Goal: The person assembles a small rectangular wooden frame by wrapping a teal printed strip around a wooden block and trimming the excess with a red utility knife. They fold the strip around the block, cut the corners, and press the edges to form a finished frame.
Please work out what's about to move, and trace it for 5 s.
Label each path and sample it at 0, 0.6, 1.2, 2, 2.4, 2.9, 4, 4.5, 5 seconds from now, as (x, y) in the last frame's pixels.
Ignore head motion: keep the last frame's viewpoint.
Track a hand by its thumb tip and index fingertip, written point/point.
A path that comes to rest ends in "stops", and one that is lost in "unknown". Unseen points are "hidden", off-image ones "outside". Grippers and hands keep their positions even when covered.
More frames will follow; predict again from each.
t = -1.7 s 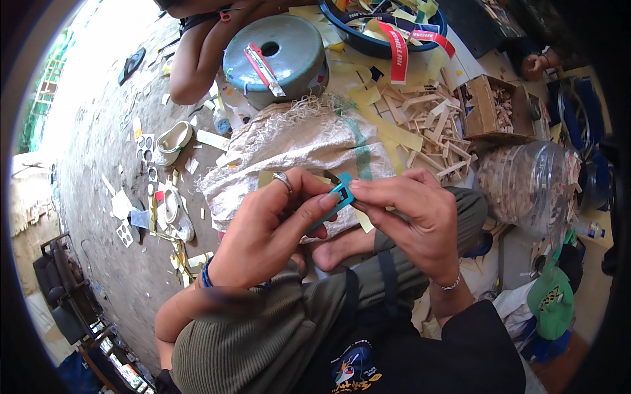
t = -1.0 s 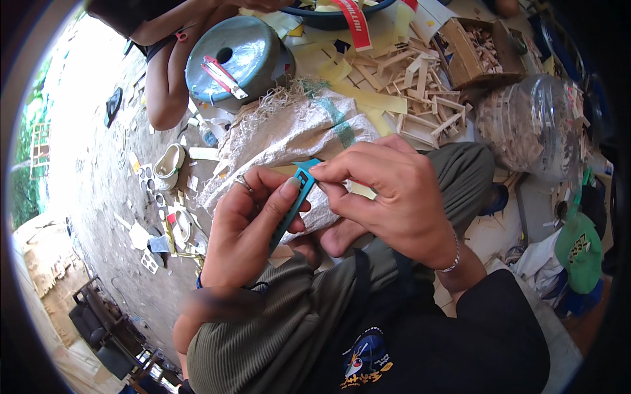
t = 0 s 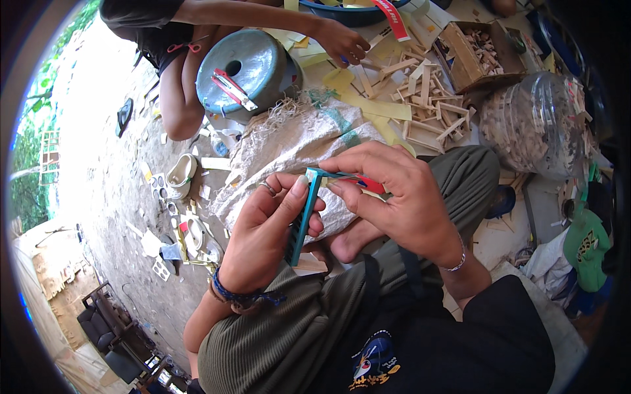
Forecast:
wooden frame wrapped in teal printed strip: (305, 212) (314, 212) (332, 217) (347, 190) (328, 200) (324, 137) (277, 161) (272, 163) (269, 184)
left hand: (298, 183)/(307, 185) (308, 197)/(314, 191) (325, 222)/(330, 200) (330, 221)/(328, 201) (322, 219)/(322, 197) (303, 190)/(303, 171) (308, 192)/(311, 177) (308, 201)/(308, 179) (304, 217)/(308, 196)
right hand: (347, 190)/(334, 166) (348, 191)/(345, 168) (360, 191)/(376, 173) (373, 198)/(352, 174) (368, 197)/(365, 167) (371, 175)/(380, 156) (341, 201)/(341, 176) (347, 218)/(332, 188) (352, 258)/(346, 220)

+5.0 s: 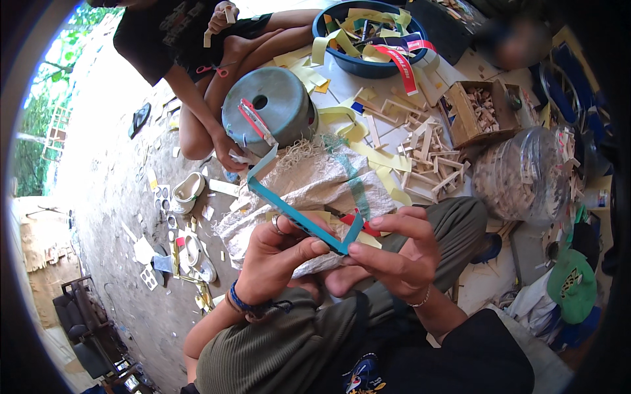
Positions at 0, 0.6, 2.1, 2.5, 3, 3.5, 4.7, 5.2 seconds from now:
wooden frame wrapped in teal printed strip: (295, 215) (299, 229) (275, 195) (225, 193) (242, 240) (270, 265) (248, 279) (239, 280)
red utility knife: (357, 221) (357, 221) (357, 221) (351, 224) (376, 234) (335, 264) (331, 270) (323, 264)
left hand: (320, 245)/(324, 229) (322, 265)/(323, 246) (301, 243)/(296, 205) (260, 225)/(244, 189) (289, 246)/(259, 219) (283, 252)/(275, 229) (276, 253)/(255, 242) (276, 243)/(254, 239)
right hand: (355, 282)/(355, 250) (345, 283)/(351, 260) (355, 218)/(357, 199) (355, 235)/(360, 221) (373, 251)/(371, 216) (346, 286)/(333, 248) (339, 295)/(334, 249) (334, 291)/(326, 243)

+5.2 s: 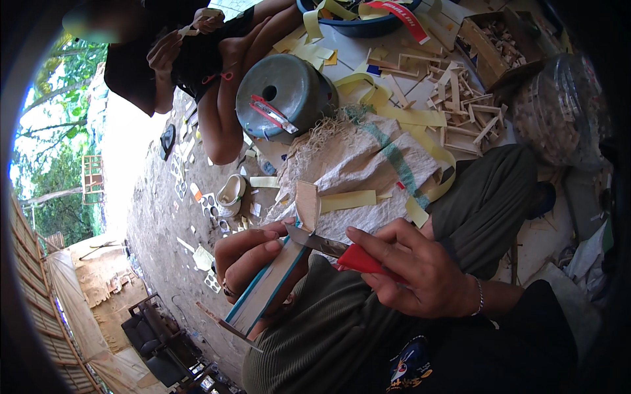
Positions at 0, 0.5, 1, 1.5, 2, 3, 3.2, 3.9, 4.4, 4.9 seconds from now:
wooden frame wrapped in teal printed strip: (268, 283) (261, 272) (264, 201) (313, 185) (329, 186) (329, 197) (327, 195) (316, 194) (304, 196) (360, 225)
red utility knife: (350, 256) (345, 257) (386, 194) (358, 232) (358, 232) hidden hidden hidden hidden hidden
left hand: (306, 237)/(272, 242) (308, 236)/(272, 234) (306, 223)/(280, 192) (335, 215)/(328, 182) (353, 223)/(341, 190) (340, 225)/(339, 201) (340, 223)/(339, 198) (341, 203)/(347, 183) (342, 201)/(333, 185) (353, 230)/(355, 204)
right hand: (372, 279)/(354, 230) (369, 279)/(350, 233) (395, 206)/(394, 184) (392, 221)/(384, 208) (378, 225)/(372, 214) (374, 237)/(366, 218) (374, 231)/(368, 215) (374, 196)/(368, 180) (366, 202)/(350, 186) (374, 210)/(357, 205)

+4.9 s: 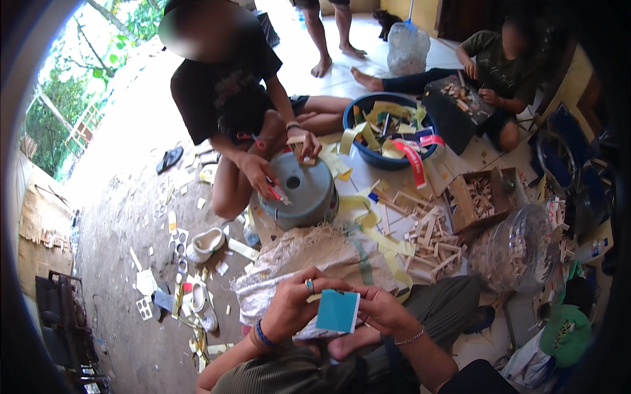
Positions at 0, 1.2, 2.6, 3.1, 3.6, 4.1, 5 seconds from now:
wooden frame wrapped in teal printed strip: (338, 307) (373, 298) (370, 276) (364, 270) (368, 295) (391, 268) (351, 309)
left hand: (337, 308)/(346, 290) (346, 290)/(353, 273) (338, 302)/(346, 285) (329, 294)/(327, 275) (336, 294)/(330, 273) (342, 295)/(330, 265) (344, 285)/(336, 266)
right hand: (349, 300)/(336, 294) (358, 306)/(350, 278) (359, 300)/(352, 291) (358, 297)/(349, 292) (362, 295)/(355, 292) (360, 288)/(353, 277) (366, 289)/(366, 271)

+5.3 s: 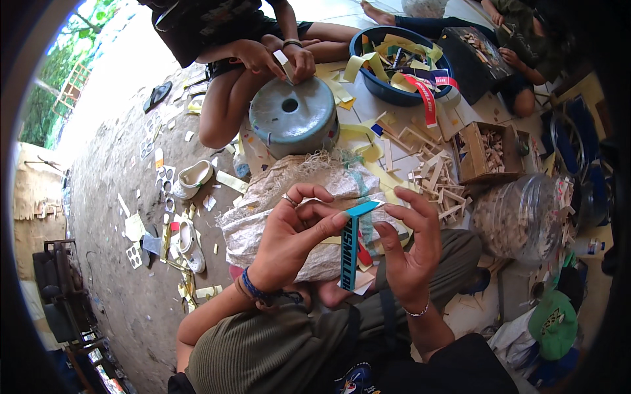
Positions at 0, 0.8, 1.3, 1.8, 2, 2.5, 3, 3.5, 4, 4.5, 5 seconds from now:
wooden frame wrapped in teal printed strip: (350, 249) (356, 248) (343, 250) (333, 219) (349, 204) (336, 202) (338, 208) (337, 210) (340, 221) (336, 223) (333, 227)
left hand: (339, 219)/(328, 196) (345, 246)/(339, 214) (333, 220)/(326, 199) (303, 187)/(315, 189) (325, 201)/(341, 209) (334, 214)/(339, 217) (340, 221)/(344, 225) (340, 236)/(347, 231) (338, 251)/(347, 243) (335, 256)/(345, 247) (335, 263)/(336, 250)
right hand: (378, 226)/(391, 205) (383, 225)/(388, 209) (372, 223)/(385, 205) (355, 264)/(354, 248) (366, 246)/(364, 234) (362, 249)/(369, 236) (360, 251)/(370, 235) (357, 261)/(367, 245) (356, 283)/(368, 265) stops

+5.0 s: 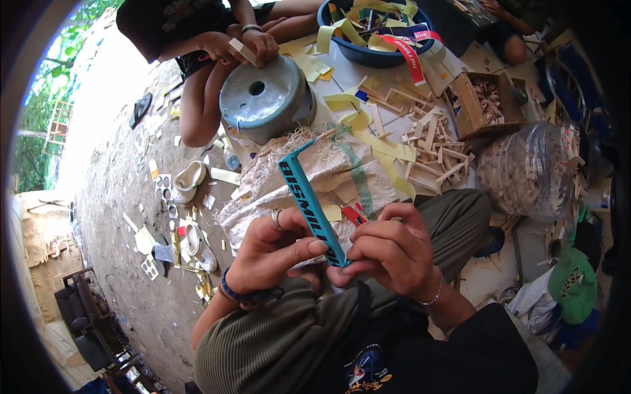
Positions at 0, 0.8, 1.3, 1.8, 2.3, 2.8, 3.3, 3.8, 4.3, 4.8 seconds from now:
wooden frame wrapped in teal printed strip: (313, 210) (317, 203) (320, 198) (327, 200) (322, 201) (321, 209) (323, 196) (323, 197) (315, 188) (328, 178)
left hand: (320, 249)/(322, 234) (322, 239)/(328, 224) (323, 230)/(332, 218) (331, 232)/(334, 224) (328, 237)/(332, 222) (327, 249)/(334, 231) (324, 222)/(329, 214) (315, 200)/(324, 198) (312, 195)/(319, 196) (325, 209)/(329, 202)
right hand: (343, 269)/(353, 246) (348, 272)/(354, 255) (356, 256)/(357, 233) (358, 261)/(355, 247) (352, 262)/(362, 238) (353, 271)/(359, 248) (351, 251)/(358, 232) (360, 220)/(359, 209) (357, 205)/(357, 190) (361, 211)/(362, 191)

